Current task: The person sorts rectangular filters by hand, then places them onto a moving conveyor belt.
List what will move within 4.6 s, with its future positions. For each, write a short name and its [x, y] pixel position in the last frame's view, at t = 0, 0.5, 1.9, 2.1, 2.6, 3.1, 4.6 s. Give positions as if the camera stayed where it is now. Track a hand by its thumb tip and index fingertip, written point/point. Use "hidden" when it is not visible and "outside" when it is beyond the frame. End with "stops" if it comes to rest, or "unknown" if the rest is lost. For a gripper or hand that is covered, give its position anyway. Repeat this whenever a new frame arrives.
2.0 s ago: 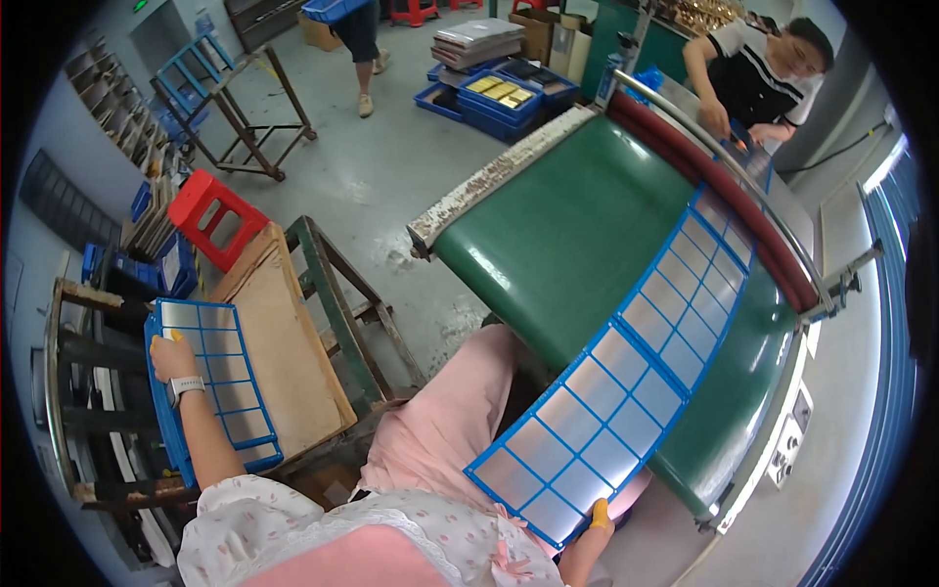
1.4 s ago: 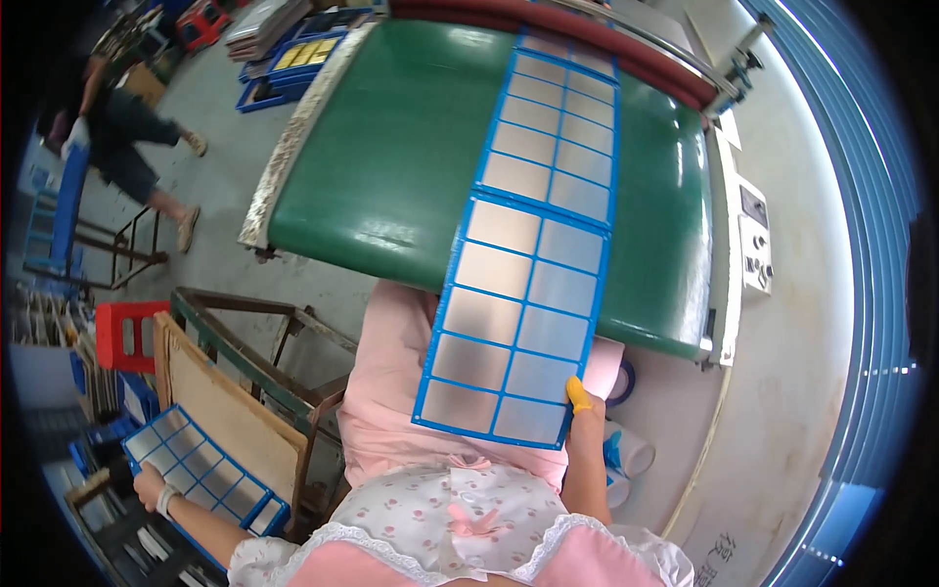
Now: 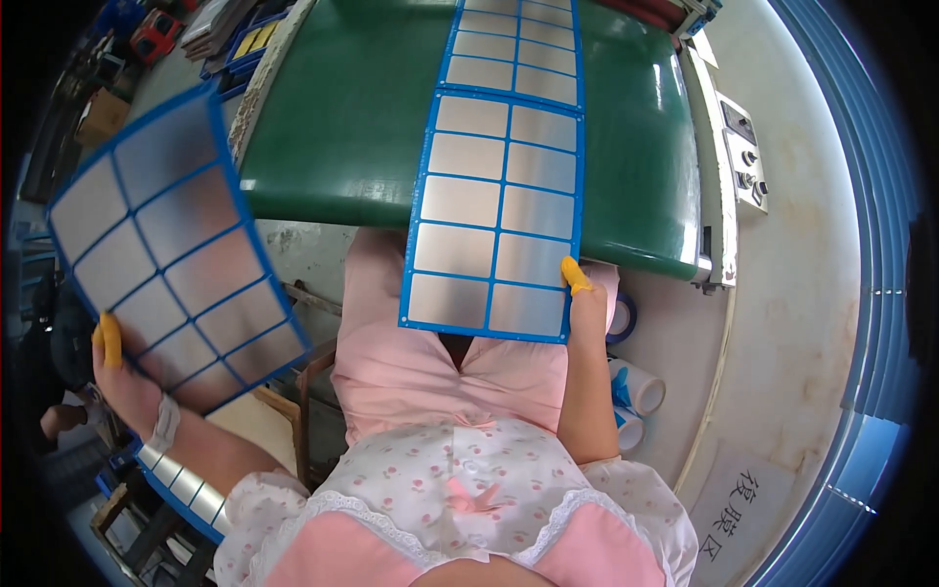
blue-gridded silver panel: [499, 213] [524, 146] stops
blue-gridded silver panel: [166, 264] [223, 264] [488, 352] [513, 390] [493, 395] [485, 377] [517, 320]
left hand: [105, 336]/[106, 314] [147, 336]/[153, 318] [427, 333]/[428, 334] [470, 356]/[459, 358] [439, 352]/[442, 357] [436, 333]/[444, 337] [437, 282]/[448, 294]
right hand: [572, 267]/[559, 276] [528, 352]/[513, 377] [612, 321]/[595, 316] [620, 352]/[607, 346] [587, 357]/[571, 353] [578, 348]/[564, 342] [582, 315]/[569, 306]

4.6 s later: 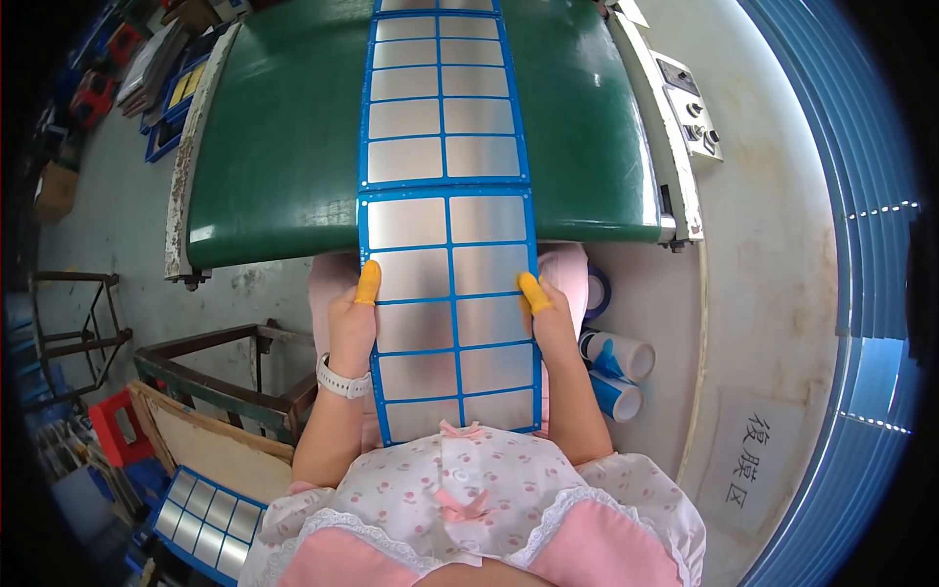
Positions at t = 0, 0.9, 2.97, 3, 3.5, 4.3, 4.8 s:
blue-gridded silver panel: [452, 301] [441, 290] [466, 245] [464, 246] [442, 137] [430, 223] [435, 207]
blue-gridded silver panel: [210, 525] [210, 525] [138, 483] [142, 475] [477, 306] [562, 312] [568, 311]
left hand: [372, 280]/[386, 291] [157, 426]/[151, 431] [100, 526]/[100, 511] [100, 516]/[98, 500] [378, 266]/[399, 268] [433, 319]/[463, 350] [433, 297]/[450, 318]
right hand: [534, 289]/[518, 281] [531, 374]/[519, 380] [523, 315]/[518, 337] [525, 312]/[518, 334] [559, 295]/[548, 307] [627, 317]/[608, 314] [633, 313]/[613, 315]

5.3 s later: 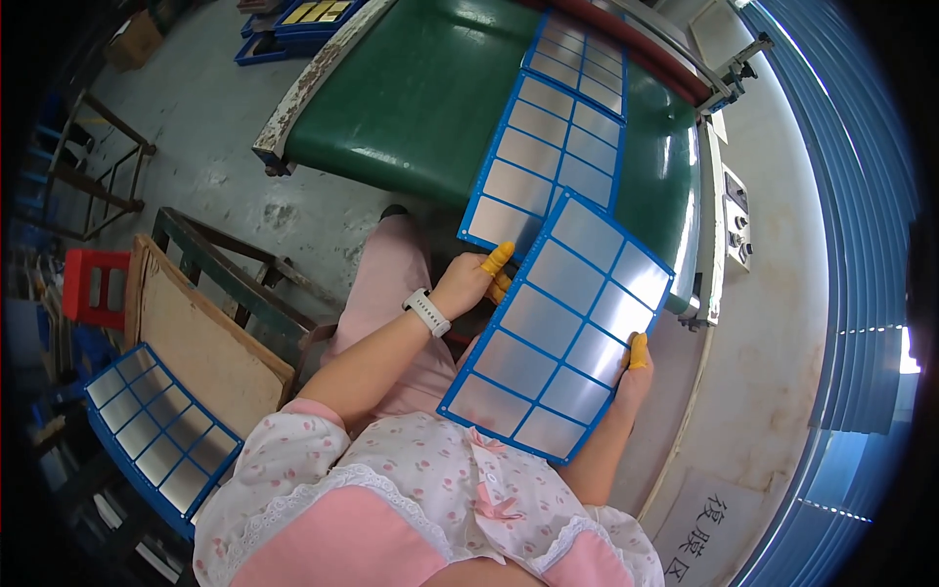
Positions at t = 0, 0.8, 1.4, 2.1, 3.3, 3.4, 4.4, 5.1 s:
blue-gridded silver panel: [555, 164] [587, 104] stops
blue-gridded silver panel: [571, 333] [520, 345] [511, 322] [521, 303] [529, 280] [550, 276] [551, 255] [553, 241]
left hand: [509, 250]/[507, 282] [478, 294]/[478, 309] [461, 284]/[467, 293] [459, 267]/[467, 274] [465, 212]/[463, 234] [451, 211]/[451, 237] [105, 401]/[95, 415] [87, 376]/[85, 395]
right hand: [638, 341]/[626, 335] [587, 334]/[575, 326] [575, 323]/[570, 303] [577, 306]/[573, 291] [535, 398]/[520, 400] [532, 397]/[518, 398] [543, 383]/[537, 396] [559, 360]/[547, 378]

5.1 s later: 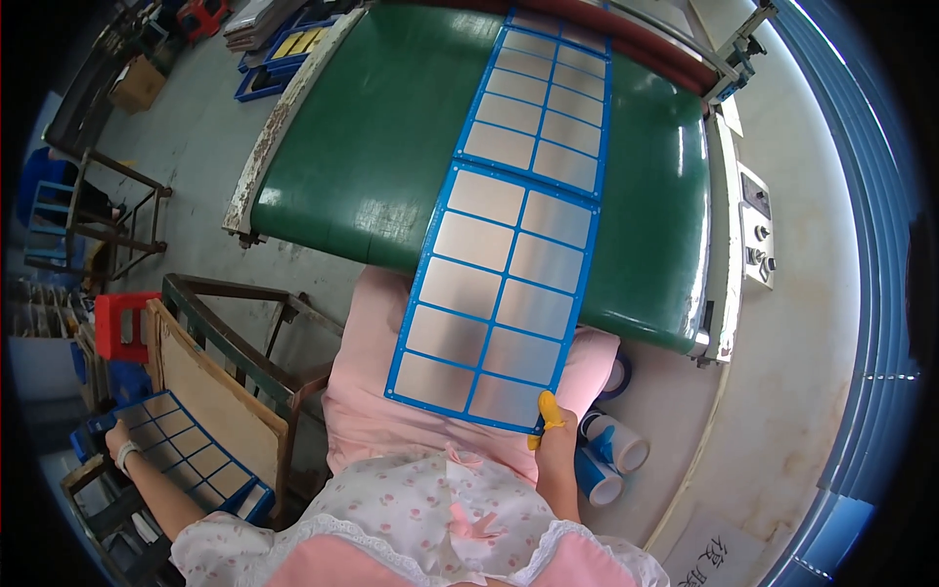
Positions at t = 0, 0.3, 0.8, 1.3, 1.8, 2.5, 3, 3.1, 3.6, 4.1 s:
blue-gridded silver panel: [500, 293] [499, 287] [499, 278] [503, 277] [550, 270] [530, 167] stops
blue-gridded silver panel: [183, 455] [180, 441] [106, 397] [186, 347] [301, 476] [333, 408] [365, 413] [377, 419] [494, 425] [489, 403]
left hand: [120, 417]/[120, 432] [120, 395]/[120, 404] [52, 398]/[58, 409] [96, 336]/[107, 315] [296, 277]/[329, 281] [245, 322]/[268, 312] [269, 319]/[292, 309] [282, 314]/[309, 304] [460, 327]/[470, 341] [442, 336]/[451, 339]
right hand: [547, 398]/[534, 417] [544, 390]/[533, 408] [547, 371]/[536, 390] [561, 361]/[550, 374] [580, 382]/[563, 382] [567, 387]/[559, 369] [567, 380]/[560, 358] [568, 379]/[559, 357] [590, 389]/[579, 375] [586, 372]/[577, 355]

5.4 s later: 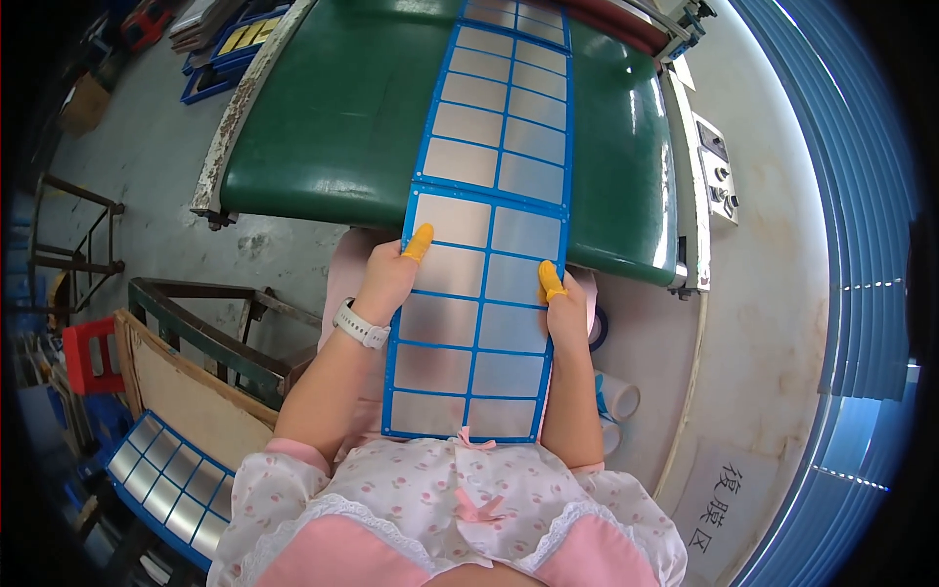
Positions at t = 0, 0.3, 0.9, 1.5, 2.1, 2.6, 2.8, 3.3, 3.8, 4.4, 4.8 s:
blue-gridded silver panel: [481, 305] [483, 298] [484, 276] [490, 263] [487, 258] [486, 267] [487, 264] [483, 254] stops
blue-gridded silver panel: [175, 486] [175, 486] [175, 486] [175, 486] [175, 486] [212, 505] [212, 503] [211, 501] [218, 497] stops
left hand: [419, 254]/[428, 255] [424, 242]/[432, 246] [412, 338]/[413, 348] [411, 319]/[413, 340] [215, 369]/[211, 365] [176, 528]/[175, 545] [177, 528]/[176, 545] [178, 515]/[182, 531] [182, 512]/[193, 534] [182, 511]/[188, 526] [186, 507]/[190, 518]
right hand: [552, 295]/[540, 272] [552, 287]/[541, 262] [551, 300]/[536, 298] [531, 392]/[523, 419] [554, 372]/[549, 395] [560, 360]/[562, 386] [561, 358]/[561, 383] [553, 351]/[550, 378] [542, 351]/[537, 382] [537, 347]/[527, 362] [539, 348]/[520, 353]

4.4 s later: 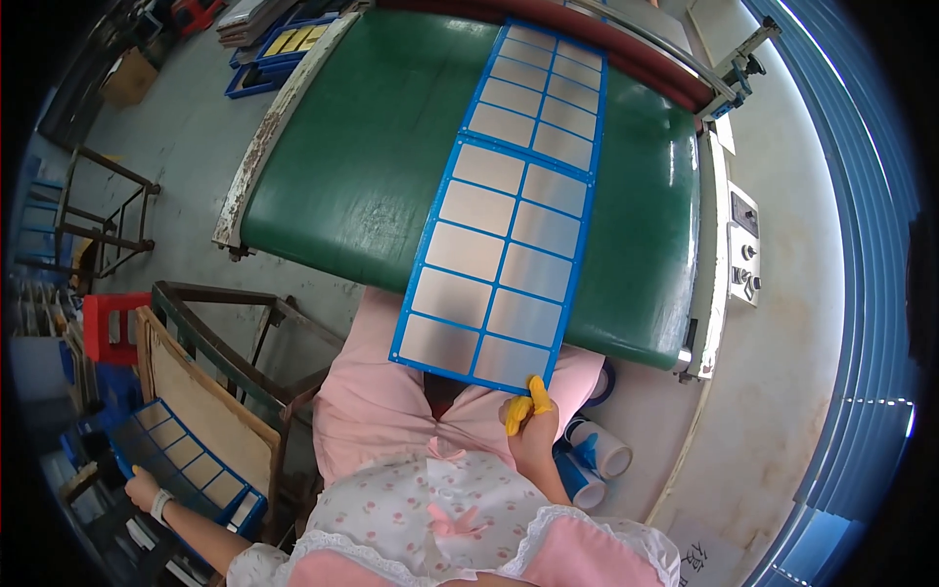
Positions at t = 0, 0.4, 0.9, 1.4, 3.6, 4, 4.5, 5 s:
blue-gridded silver panel: [500, 260] [502, 273] [491, 288] [503, 280] [507, 213] stops
blue-gridded silver panel: [179, 462] [184, 465] [129, 425] [335, 378] [482, 398] [483, 386] [486, 376] [485, 366]
left hand: [135, 466]/[138, 483] [142, 464]/[143, 476] [99, 477]/[99, 468] [280, 346]/[285, 346] [427, 373]/[439, 359] [429, 361]/[442, 351] [427, 348]/[438, 347] [422, 333]/[430, 331]
right hand: [540, 383]/[526, 398] [541, 384]/[520, 387] [493, 385]/[487, 373] [511, 366]/[500, 358] [565, 378]/[555, 358] [562, 365]/[554, 344] [553, 390]/[540, 395] [546, 429]/[530, 435]

